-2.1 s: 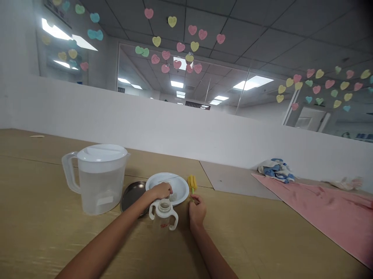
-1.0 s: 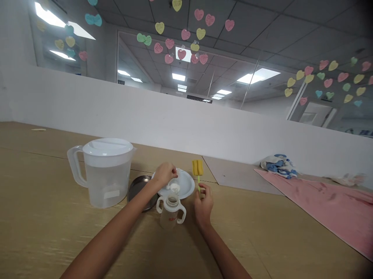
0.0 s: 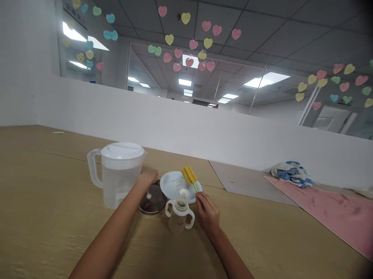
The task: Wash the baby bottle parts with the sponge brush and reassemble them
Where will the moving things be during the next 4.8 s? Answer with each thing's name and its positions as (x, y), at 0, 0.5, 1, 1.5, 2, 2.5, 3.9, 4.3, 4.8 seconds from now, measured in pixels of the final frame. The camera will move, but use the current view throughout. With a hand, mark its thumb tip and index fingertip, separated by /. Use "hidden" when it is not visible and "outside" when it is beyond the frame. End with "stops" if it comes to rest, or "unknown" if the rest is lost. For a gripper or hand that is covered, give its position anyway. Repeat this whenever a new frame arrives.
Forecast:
yellow sponge brush with green handle: (194, 184) (196, 187) (197, 187) (192, 190) (197, 190) (187, 192) (195, 188) (197, 188) (196, 191)
clear dome bottle cap: hidden hidden (179, 178) (183, 169) (192, 180) (173, 181) (153, 187) stops
left hand: (162, 176)/(160, 172) (185, 186)/(185, 183) (177, 173)/(180, 173) (184, 169)/(188, 165) (198, 174)/(202, 176) (167, 187)/(171, 175) (152, 190)/(156, 184) (151, 193)/(156, 185) (152, 196)/(158, 193)

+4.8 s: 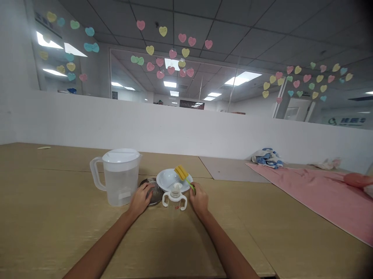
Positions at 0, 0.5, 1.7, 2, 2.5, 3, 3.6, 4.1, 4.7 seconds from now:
yellow sponge brush with green handle: (187, 181) (192, 174) (156, 170) (154, 176) (171, 177) (178, 167) (175, 169) (164, 164) (168, 174)
white bottle collar ring: (177, 187) (177, 187) (177, 187) (177, 187) (177, 187) (177, 187) (178, 182) (160, 182) (148, 178)
clear dome bottle cap: (152, 185) (145, 182) (158, 175) (152, 179) (150, 179) (153, 177) stops
left hand: (151, 190)/(156, 187) (150, 190)/(155, 188) (156, 190)/(156, 180) (156, 188)/(157, 182) (152, 187)/(154, 182) (155, 190)/(154, 189) (153, 194)/(153, 195) (158, 190)/(158, 178) (151, 183)/(149, 173)
right hand: (193, 187)/(191, 184) (193, 180)/(192, 176) (158, 177)/(162, 181) (158, 176)/(161, 178) (176, 177)/(177, 179) (181, 174)/(183, 175) (183, 177)/(180, 176) (164, 177)/(164, 177) (174, 172)/(175, 177)

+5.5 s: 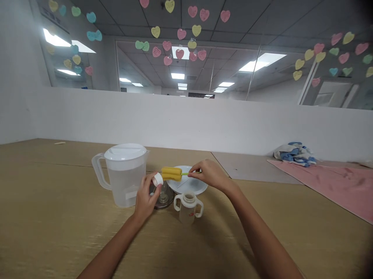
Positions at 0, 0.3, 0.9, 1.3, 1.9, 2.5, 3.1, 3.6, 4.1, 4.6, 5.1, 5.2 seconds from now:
yellow sponge brush with green handle: (183, 174) (186, 169) (193, 152) (206, 139) (203, 151) (198, 171) (194, 177) (184, 178) (210, 155) (209, 161) (216, 177) (216, 178)
clear baby bottle with white handles: (188, 209) (188, 209) (188, 209) (191, 210) (172, 195) (160, 192) (164, 194) (162, 190) (157, 184) (162, 187) (176, 204) (179, 207)
white bottle collar ring: (157, 180) (163, 190) (165, 197) stops
left hand: (158, 184)/(158, 174) (164, 192)/(165, 179) (172, 198)/(173, 185) (192, 211)/(189, 196) (177, 200)/(168, 185) (169, 193)/(165, 183) (167, 197)/(170, 188) (164, 192)/(166, 182) (160, 186)/(168, 179) (163, 190)/(167, 179) (177, 206)/(173, 191) (180, 210)/(177, 195)
right hand: (189, 174)/(190, 176) (192, 169)/(192, 171) (205, 163)/(196, 150) (213, 153)/(209, 139) (223, 143)/(223, 133) (208, 155)/(206, 149) (199, 161)/(194, 157) (188, 167)/(182, 164) (223, 148)/(220, 144) (217, 154)/(212, 153) (223, 175)/(216, 170) (223, 183)/(216, 178)

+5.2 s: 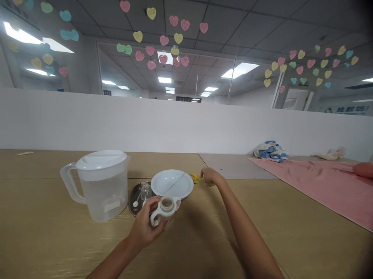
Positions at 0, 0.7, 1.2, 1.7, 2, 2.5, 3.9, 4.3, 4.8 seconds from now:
yellow sponge brush with green handle: (200, 179) (192, 179) stops
clear nipple with weighted straw: (139, 197) hidden hidden hidden hidden hidden hidden hidden (156, 182)
thin wire straw brush: (174, 183) (174, 183) (167, 191) (168, 186) hidden hidden (169, 181) (172, 181) (158, 179)
left hand: (164, 216)/(161, 200) (155, 207)/(156, 193) (142, 198)/(145, 200) (147, 198)/(145, 206) (149, 199)/(145, 203) (144, 196)/(143, 203) (145, 201)/(141, 204) (142, 194)/(142, 186) (154, 195)/(154, 180)
right hand: (208, 184)/(202, 179) (189, 177)/(187, 175) (176, 186)/(174, 187) (165, 179)/(171, 185) (159, 209)/(163, 200) (164, 202)/(164, 193) (170, 173)/(170, 179) (173, 170)/(170, 173) (166, 180)/(160, 176)

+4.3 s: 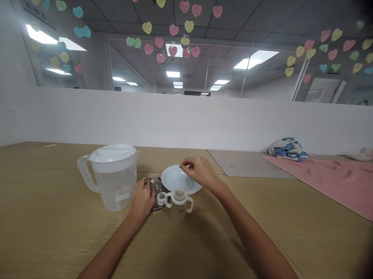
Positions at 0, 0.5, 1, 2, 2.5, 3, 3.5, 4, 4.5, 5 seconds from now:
clear nipple with weighted straw: hidden (167, 176) (172, 178) (171, 182) (174, 184) (174, 186) (173, 183) (173, 185) stops
thin wire straw brush: (188, 177) (178, 174) (178, 172) (181, 156) (178, 163) (176, 167) (176, 167) hidden hidden hidden
left hand: (153, 187)/(152, 179) (164, 188)/(164, 175) (169, 184)/(173, 179) (172, 183)/(174, 183) (174, 187)/(177, 186) (174, 187)/(177, 186) (174, 186)/(176, 185) (175, 186)/(177, 186) (175, 186)/(178, 186) (174, 186)/(177, 190)
right hand: (183, 165)/(181, 168) (176, 175)/(170, 171) (180, 175)/(178, 178) (179, 163)/(183, 153) (175, 167)/(176, 166) (174, 173)/(173, 173) (177, 172)/(174, 172) (170, 174)/(168, 177) (169, 175)/(173, 184) (164, 181)/(173, 185)

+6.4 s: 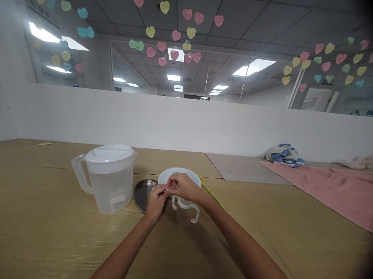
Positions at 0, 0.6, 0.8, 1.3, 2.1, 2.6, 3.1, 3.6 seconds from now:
clear nipple with weighted straw: (167, 190) (169, 187) (171, 186) (172, 187) (171, 187) (171, 188) (179, 179) hidden
thin wire straw brush: hidden hidden hidden (175, 174) (185, 178) (182, 182) (177, 188) (178, 185)
right hand: (170, 191)/(168, 190) (164, 180)/(170, 183) (167, 176)/(172, 181) (179, 163)/(181, 168) (198, 171)/(199, 173) (173, 192)/(170, 189) (181, 182)/(178, 182) (190, 191)/(186, 194)

